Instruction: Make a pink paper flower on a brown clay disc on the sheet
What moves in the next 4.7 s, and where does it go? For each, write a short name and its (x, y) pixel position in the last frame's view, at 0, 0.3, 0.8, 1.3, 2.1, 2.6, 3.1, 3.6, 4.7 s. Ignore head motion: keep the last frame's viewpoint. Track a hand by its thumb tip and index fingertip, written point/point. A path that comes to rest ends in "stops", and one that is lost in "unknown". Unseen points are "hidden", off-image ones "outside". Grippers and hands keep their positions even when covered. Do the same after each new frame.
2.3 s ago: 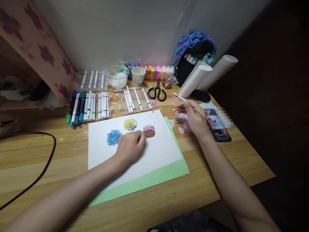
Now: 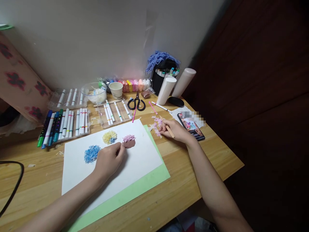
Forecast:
wooden sculpting stick: (168, 128) (167, 129) (166, 128) (166, 128) (166, 128) (166, 125) (146, 142) stops
left hand: (122, 146)/(119, 157) (123, 146)/(118, 157) (123, 146)/(118, 158) (123, 146)/(118, 158) (123, 146)/(116, 157) (123, 146)/(116, 156) (127, 149)/(130, 147) (128, 149)/(129, 149) (129, 150)/(129, 152)
right hand: (160, 133)/(165, 132) (160, 133)/(166, 133) (158, 133)/(165, 132) (158, 133)/(165, 132) (158, 132)/(164, 131) (155, 130)/(163, 129) (135, 147)/(142, 145) (131, 150)/(138, 147) (132, 149)/(140, 147)

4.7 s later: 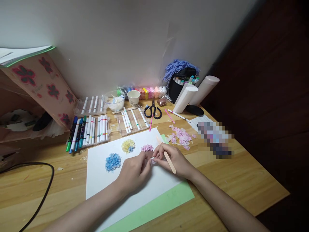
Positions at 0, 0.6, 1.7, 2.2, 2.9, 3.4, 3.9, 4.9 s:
wooden sculpting stick: (167, 155) (183, 144) (170, 155) (166, 147) (174, 136) (178, 135) (173, 141) (171, 151)
small pink paper petal: (153, 160) (150, 151) (149, 151) hidden hidden hidden hidden hidden
small pink paper petal: hidden hidden hidden hidden hidden (169, 141) (159, 145) (145, 155)
left hand: (149, 161)/(148, 162) (149, 154)/(147, 156) (147, 152)/(146, 155) (143, 148)/(142, 155) (141, 149)/(141, 156) (145, 152)/(145, 160) (147, 153)/(148, 158) (142, 157)/(140, 160)
right hand: (154, 162)/(162, 159) (184, 136)/(169, 144) (162, 148)/(159, 157) (158, 140)/(157, 151) (163, 128)/(162, 137) (175, 141)/(174, 143) (162, 147)/(169, 146) (168, 143)/(159, 151)

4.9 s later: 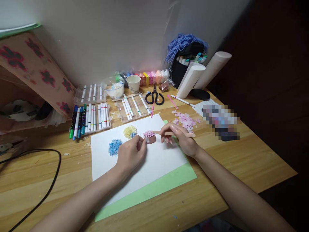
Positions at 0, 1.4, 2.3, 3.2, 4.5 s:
wooden sculpting stick: (174, 134) (161, 141) (192, 110) (188, 119) (188, 122)
left hand: (144, 142)/(142, 146) (141, 142)/(141, 150) (141, 142)/(141, 150) (145, 146)/(145, 153) (145, 147)/(147, 151)
right hand: (171, 126)/(161, 135) (151, 135)/(153, 144) (180, 103)/(176, 108) (175, 125)/(183, 124) (175, 128)/(183, 125)

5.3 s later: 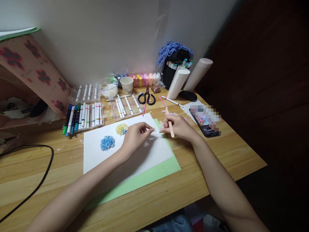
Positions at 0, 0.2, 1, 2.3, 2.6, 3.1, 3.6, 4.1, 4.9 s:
wooden sculpting stick: (170, 123) (173, 117) (162, 126) (165, 126) (159, 129) (158, 128) (157, 127) (158, 124) (161, 121)
small pink paper petal: (155, 130) (153, 128) (149, 129) (146, 132) (145, 132) (145, 131) hidden hidden hidden
left hand: (153, 129)/(152, 132) (152, 128)/(148, 132) (147, 128)/(147, 131) (143, 132)/(141, 135) (143, 132)/(141, 135) (142, 130)/(140, 134) (143, 156)/(137, 164) stops
right hand: (160, 131)/(168, 128) (161, 124)/(168, 122) (149, 128)/(158, 125) (163, 116)/(157, 131) (156, 119)/(151, 132) (155, 120)/(150, 131) (150, 119)/(149, 132) (152, 115)/(151, 130) (157, 112)/(154, 125)

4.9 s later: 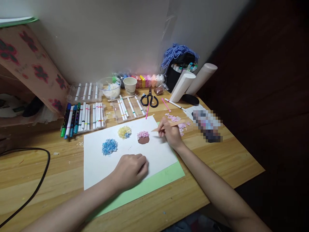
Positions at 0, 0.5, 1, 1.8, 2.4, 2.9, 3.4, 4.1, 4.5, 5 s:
wooden sculpting stick: (168, 126) (179, 128) (185, 125) (160, 145) (164, 142) (159, 144) (159, 143) (158, 143) (154, 133) (145, 131)
small pink paper petal: hidden hidden (168, 129) (144, 147) (140, 140) (139, 140) (140, 140) hidden hidden hidden
left hand: (146, 162)/(141, 170) (143, 156)/(135, 166) (143, 156)/(136, 167) (141, 148)/(141, 150) (137, 141)/(137, 142) (138, 141)/(137, 142) (138, 141)/(138, 142) (137, 141)/(137, 141) (137, 139)/(137, 140) (135, 139)/(136, 139)
right hand: (164, 117)/(159, 129) (169, 130)/(172, 130) (172, 127)/(177, 126) (146, 148)/(153, 146) (156, 136)/(149, 141) (150, 141)/(150, 143) (151, 140)/(150, 143) (151, 140)/(151, 144) (148, 132)/(148, 137) (143, 132)/(147, 136)

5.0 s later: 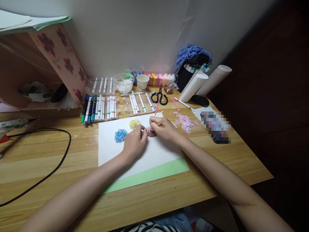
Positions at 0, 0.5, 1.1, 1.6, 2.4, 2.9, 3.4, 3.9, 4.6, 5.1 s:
wooden sculpting stick: (155, 124) (189, 115) (192, 118) (191, 120) (197, 118) (197, 119) (195, 120) (189, 123) (189, 124) (167, 135)
small pink paper petal: hidden hidden hidden hidden hidden hidden hidden hidden (174, 127) (155, 138)
left hand: (145, 130)/(145, 132) (146, 132)/(148, 134) (147, 133)/(149, 135) (148, 133)/(149, 135) (148, 134)/(148, 136) (148, 135)/(149, 136) (148, 135)/(149, 137) (148, 135)/(149, 136) (151, 137)/(152, 138) (154, 138)/(153, 138)
right hand: (153, 124)/(157, 128) (186, 109)/(180, 112) (182, 119)/(185, 119) (184, 122)/(187, 121) (185, 118)/(191, 118) (185, 121)/(191, 120) (183, 124)/(189, 119) (180, 126)/(186, 125) (175, 128)/(184, 126) (156, 138)/(162, 136)

